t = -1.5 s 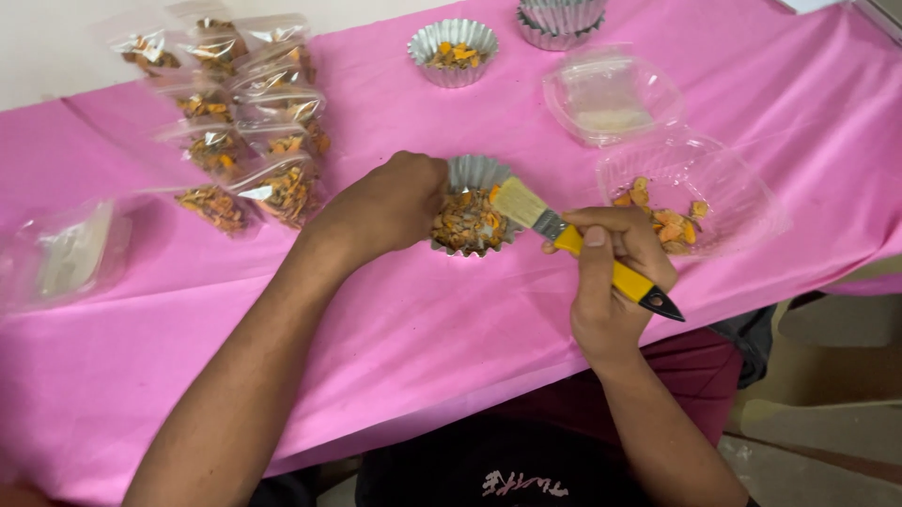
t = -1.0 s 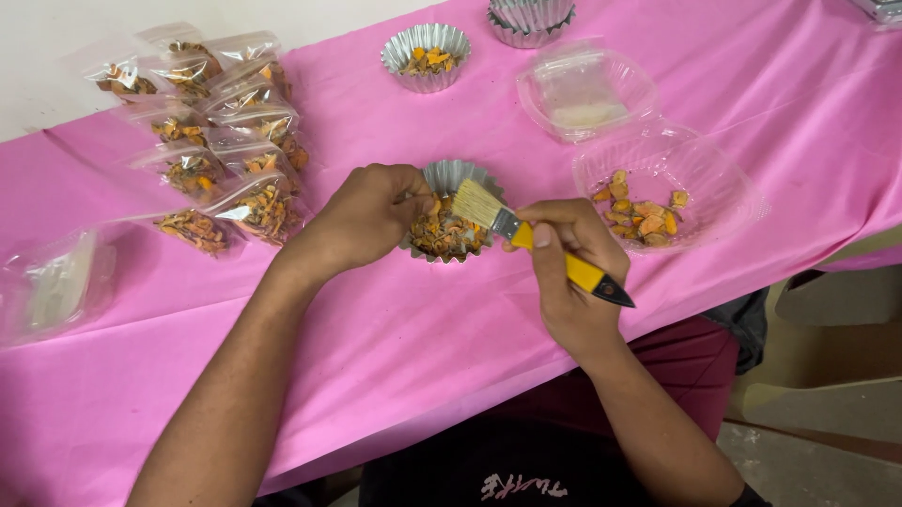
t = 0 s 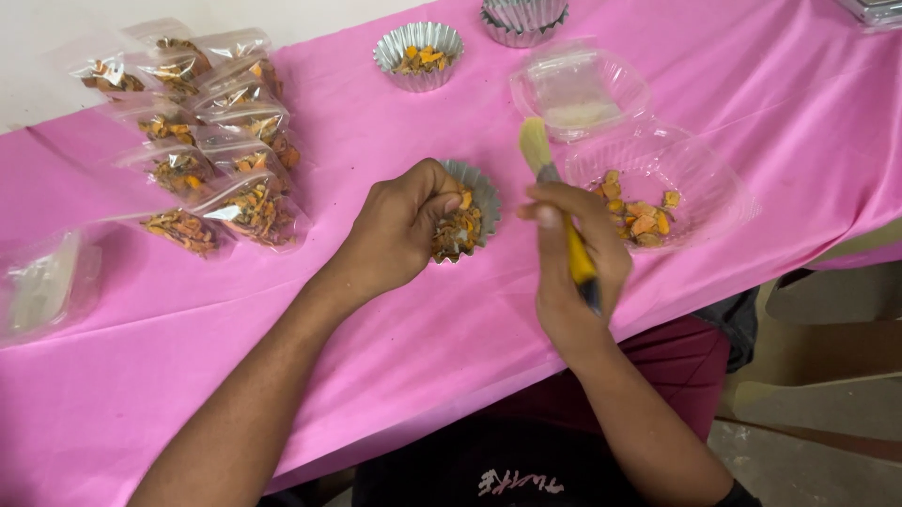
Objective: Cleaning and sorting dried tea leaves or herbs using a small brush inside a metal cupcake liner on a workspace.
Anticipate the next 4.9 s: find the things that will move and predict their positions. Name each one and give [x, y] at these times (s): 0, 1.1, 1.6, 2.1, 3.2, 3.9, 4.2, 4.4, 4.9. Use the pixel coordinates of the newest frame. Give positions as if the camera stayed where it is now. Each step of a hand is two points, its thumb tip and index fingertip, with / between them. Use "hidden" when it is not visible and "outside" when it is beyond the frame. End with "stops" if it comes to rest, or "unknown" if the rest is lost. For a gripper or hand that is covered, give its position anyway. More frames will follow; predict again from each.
yellow-handled paintbrush: [564, 220] [479, 195] [535, 234] [514, 253] [561, 239] [552, 241] [524, 243] [519, 257] [534, 263]
dried orange herb slice: [465, 199] [443, 180] [442, 174] [451, 174] hidden hidden hidden hidden hidden
left hand: [458, 201]/[454, 213] [440, 183]/[443, 187] [443, 175]/[447, 179] [451, 180]/[458, 184] [433, 215]/[433, 220] [438, 207]/[442, 215] [428, 208]/[439, 215] [441, 201]/[446, 210] [448, 199]/[448, 211]
right hand: [550, 208]/[525, 193] [447, 203]/[437, 202] [535, 212]/[513, 211] [507, 245]/[487, 246] [565, 225]/[544, 215] [558, 227]/[538, 219] [522, 234]/[509, 204] [519, 241]/[498, 232] [543, 236]/[513, 235]

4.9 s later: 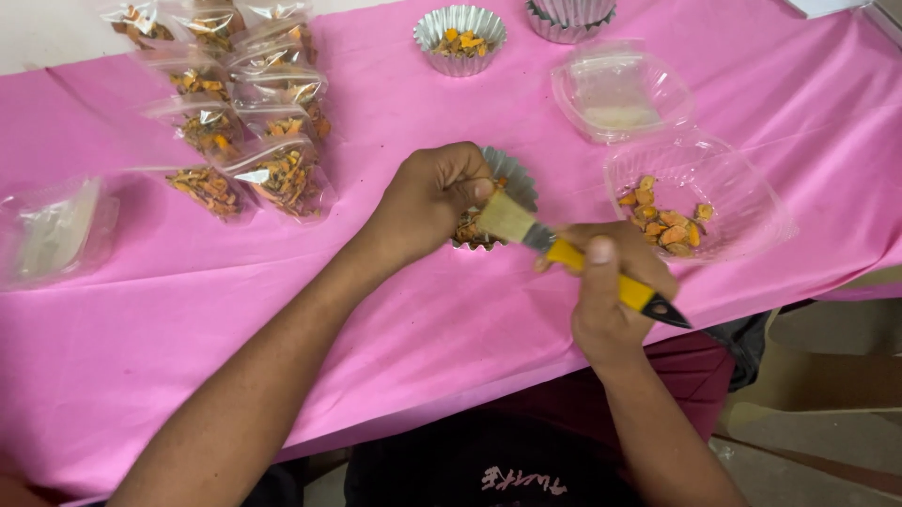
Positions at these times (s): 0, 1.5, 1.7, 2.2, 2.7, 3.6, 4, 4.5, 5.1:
yellow-handled paintbrush: [581, 261] [559, 278] [530, 288] [571, 233] [552, 241] [540, 237] [591, 213] [603, 225] [574, 206]
dried orange herb slice: [496, 186] [510, 157] hidden hidden hidden hidden hidden hidden hidden
dried orange herb slice: hidden hidden hidden hidden hidden [464, 175] [463, 182] [469, 184] [504, 221]
left hand: [490, 187]/[489, 200] [505, 150]/[512, 160] [633, 167]/[638, 178] [463, 208]/[463, 207] [443, 213]/[449, 207] [461, 174]/[475, 186] [457, 173]/[469, 191] [463, 180]/[474, 195] [500, 209]/[503, 223]
right hand: [596, 233]/[560, 230] [547, 260]/[523, 251] [504, 271]/[481, 251] [562, 231]/[553, 204] [548, 242]/[535, 223] [532, 240]/[524, 220] [590, 208]/[582, 191] [625, 230]/[611, 209] [554, 214]/[535, 193]

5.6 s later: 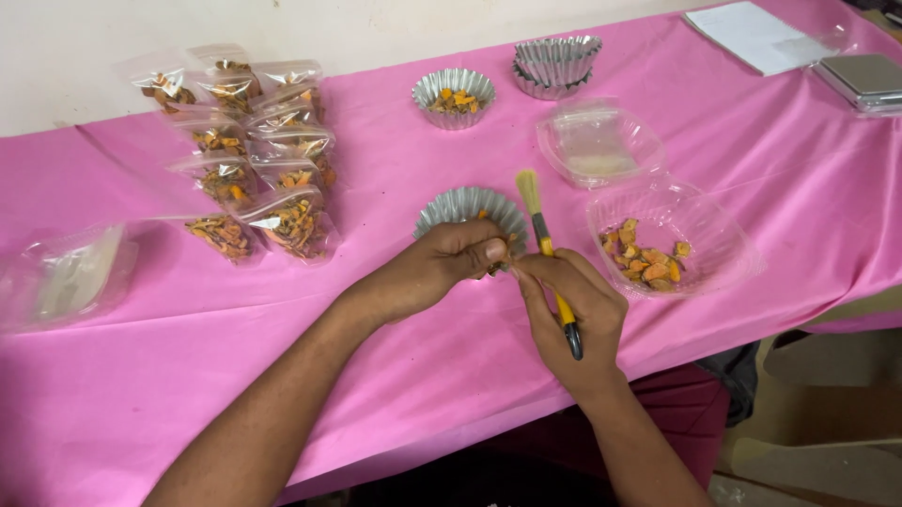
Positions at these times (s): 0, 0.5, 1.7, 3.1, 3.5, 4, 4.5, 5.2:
yellow-handled paintbrush: [550, 262] [578, 272] [592, 258] [559, 279] [575, 279] [609, 265] [574, 271] [564, 276]
dried orange herb slice: [510, 244] [493, 218] hidden hidden hidden hidden hidden hidden
left hand: [499, 244]/[510, 262] [492, 227]/[494, 248] [463, 239]/[457, 241] [490, 186]/[497, 199] [658, 196]/[669, 206] [476, 223]/[477, 237] [475, 224]/[479, 231] [477, 235]/[486, 240]
right hand: [514, 267]/[511, 264] [595, 266]/[571, 248] [598, 251]/[591, 235] [559, 270]/[543, 256] [568, 276]/[560, 259] [617, 263]/[615, 247] [576, 264]/[564, 252] [571, 274]/[547, 254]

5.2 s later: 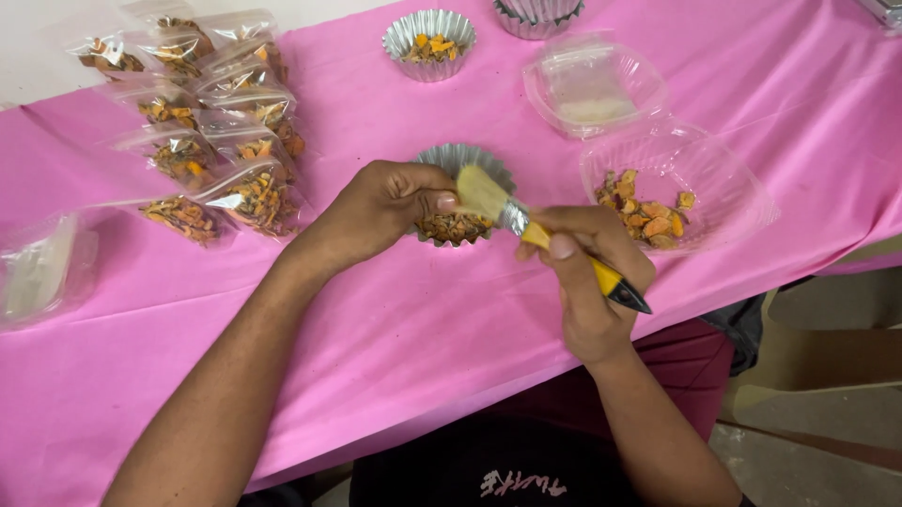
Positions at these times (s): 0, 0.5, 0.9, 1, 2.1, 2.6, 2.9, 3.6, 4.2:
yellow-handled paintbrush: [551, 241] [556, 250] [557, 243] [561, 246] [561, 237] [545, 239] [547, 240] [544, 231] [489, 182]
dried orange herb slice: [461, 207] [468, 193] [615, 116] hidden hidden hidden hidden hidden hidden
left hand: [457, 198]/[467, 204] [474, 183]/[469, 218] [597, 107]/[574, 116] [636, 145]/[624, 163] [460, 232]/[454, 234] [445, 215]/[445, 219] [434, 197]/[431, 193] [444, 198]/[448, 201] [448, 203]/[444, 197]
right hand: [559, 238]/[532, 216] [562, 244]/[540, 228] [559, 230]/[547, 219] [563, 233]/[546, 220] [561, 229]/[548, 217] [546, 230]/[532, 216] [547, 230]/[530, 218] [545, 226]/[529, 205] [456, 196]/[456, 176]

